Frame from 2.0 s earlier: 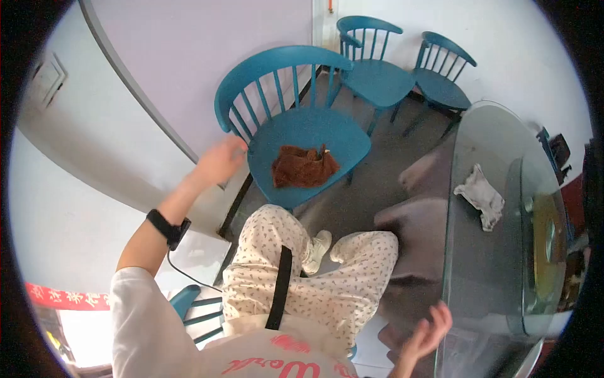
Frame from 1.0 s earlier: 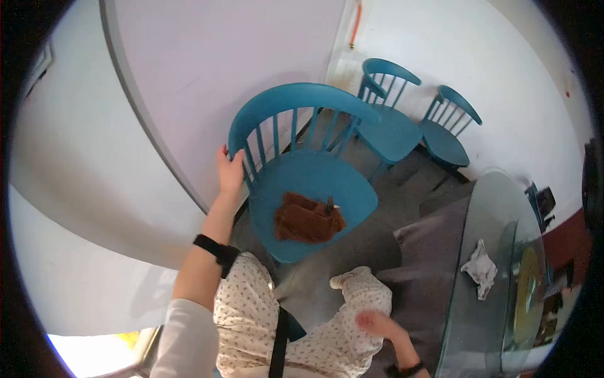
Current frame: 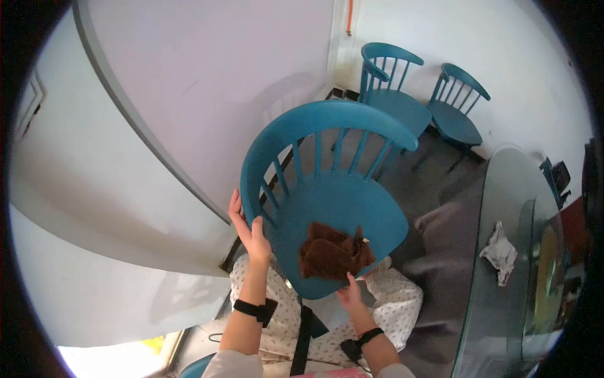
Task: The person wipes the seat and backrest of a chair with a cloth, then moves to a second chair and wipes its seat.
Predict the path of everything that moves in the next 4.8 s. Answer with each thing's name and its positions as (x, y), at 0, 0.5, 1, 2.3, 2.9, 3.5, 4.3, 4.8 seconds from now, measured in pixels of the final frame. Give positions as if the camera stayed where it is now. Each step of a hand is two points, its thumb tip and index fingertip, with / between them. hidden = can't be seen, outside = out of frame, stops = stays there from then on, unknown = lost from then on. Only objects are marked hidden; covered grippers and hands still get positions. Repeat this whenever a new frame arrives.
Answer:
brown cloth: (334, 253) (334, 253) (334, 253) (310, 266) (301, 270) (316, 273) (318, 276) (392, 241)
left hand: (257, 217)/(242, 195) (265, 226)/(252, 206) (266, 223)/(250, 200) (260, 228)/(260, 207) (429, 145)/(436, 101) (268, 135)/(240, 125) (256, 153)/(255, 124) (256, 154)/(255, 127)
right hand: (347, 271)/(343, 277) (266, 293)/(276, 288) (281, 349)/(286, 345) (306, 285)/(313, 279) (308, 289)/(313, 284) (333, 284)/(336, 278) (309, 291)/(304, 282) (387, 242)/(391, 231)

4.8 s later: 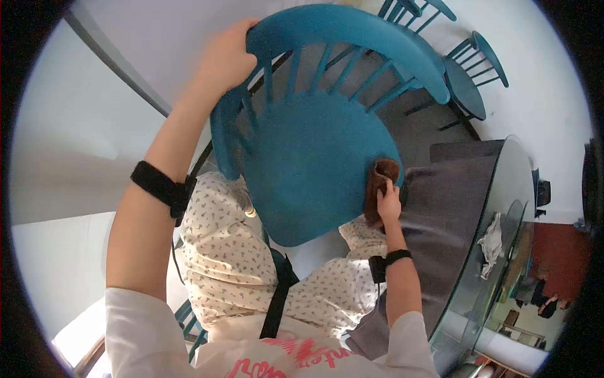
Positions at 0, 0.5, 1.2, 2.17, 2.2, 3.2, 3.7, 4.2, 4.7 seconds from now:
brown cloth: (380, 190) (367, 182) (362, 215) (304, 214) (304, 213) (336, 203) (367, 208) (344, 198) (323, 183)
right hand: (378, 190)/(385, 179) (364, 190)/(370, 186) (402, 209)/(402, 206) (314, 207)/(321, 201) (316, 205)/(324, 200) (308, 209)/(326, 201) (411, 203)/(405, 203) (326, 209)/(328, 209) (301, 202)/(299, 191)

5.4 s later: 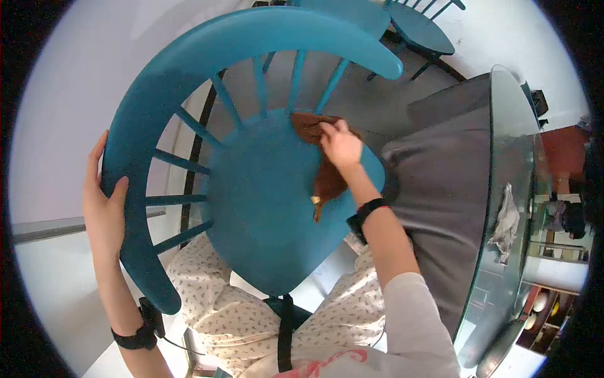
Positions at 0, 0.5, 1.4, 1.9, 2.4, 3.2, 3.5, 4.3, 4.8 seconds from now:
brown cloth: (327, 158) (320, 183) (342, 170) (297, 240) (354, 177) (312, 223) (347, 183) (300, 244) (349, 195)
left hand: (121, 184)/(107, 134) (114, 178)/(103, 136) (121, 177)/(101, 144) (115, 177)/(97, 141) (119, 173)/(99, 138) (117, 178)/(97, 145) (116, 177)/(98, 147) (113, 178)/(100, 136) (116, 176)/(104, 130)
right hand: (325, 136)/(324, 126) (322, 207)/(321, 202) (334, 171)/(341, 154) (272, 269)/(274, 253) (358, 167)/(362, 150) (308, 209)/(306, 202) (347, 166)/(351, 151) (298, 258)/(302, 243) (355, 180)/(364, 167)

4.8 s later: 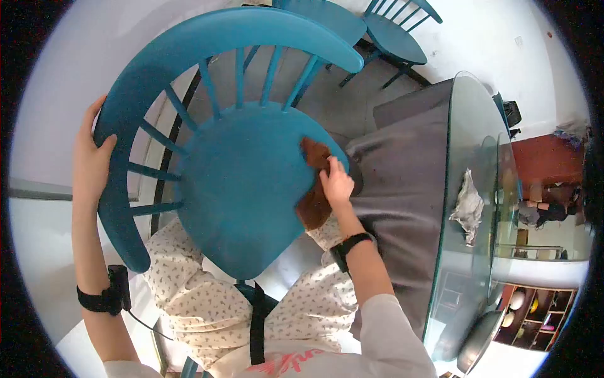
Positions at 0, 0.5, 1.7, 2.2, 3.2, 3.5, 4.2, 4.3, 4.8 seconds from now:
brown cloth: (316, 184) (326, 178) (325, 190) (262, 243) (275, 141) (255, 180) (277, 195) (270, 171) (245, 153)
left hand: (109, 140)/(106, 97) (108, 138)/(106, 100) (117, 134)/(103, 100) (106, 137)/(103, 97) (109, 137)/(107, 91) (118, 137)/(112, 98) (116, 130)/(108, 96) stops
right hand: (322, 171)/(330, 159) (344, 149)/(357, 140) (316, 180)/(329, 168) (248, 256)/(241, 241) (264, 128)/(269, 114) (228, 185)/(228, 168) (287, 159)/(291, 146) (277, 148)/(287, 130) (230, 136)/(231, 113)

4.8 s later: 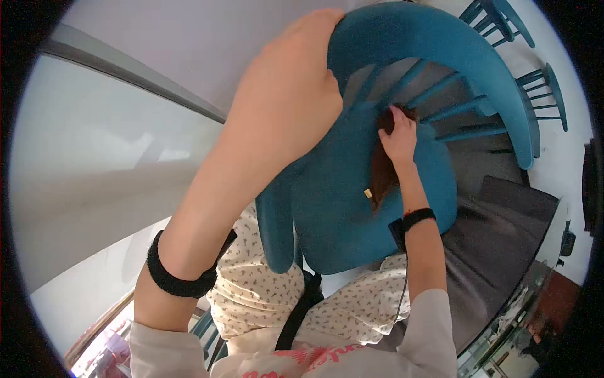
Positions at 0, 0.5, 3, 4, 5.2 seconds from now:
brown cloth: (387, 156) (346, 187) hidden (357, 162) (353, 188)
right hand: (381, 129)/(394, 109) (330, 201)/(333, 179) unknown

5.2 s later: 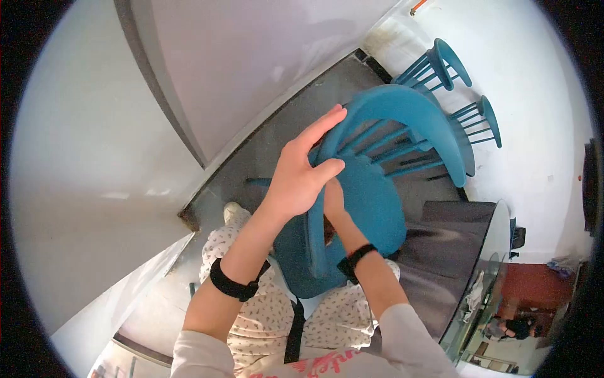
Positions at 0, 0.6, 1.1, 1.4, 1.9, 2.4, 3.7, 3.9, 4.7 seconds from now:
brown cloth: (327, 222) (314, 226) (312, 239) (316, 218) (316, 269) (305, 258) (301, 256) (303, 264) (370, 252)
left hand: (340, 166)/(344, 114) (338, 166)/(344, 114) (340, 166)/(345, 114) (340, 166)/(347, 114) (341, 168)/(347, 116) (339, 165)/(346, 114) (334, 161)/(343, 115) (333, 159)/(342, 114) (327, 144)/(337, 103)
right hand: (316, 186)/(318, 171) (320, 223)/(312, 207) (314, 230)/(312, 211) (306, 184)/(298, 170) (316, 256)/(310, 240) (305, 235)/(304, 221) (294, 232)/(279, 223) (294, 265)/(282, 261) (384, 245)/(386, 232)

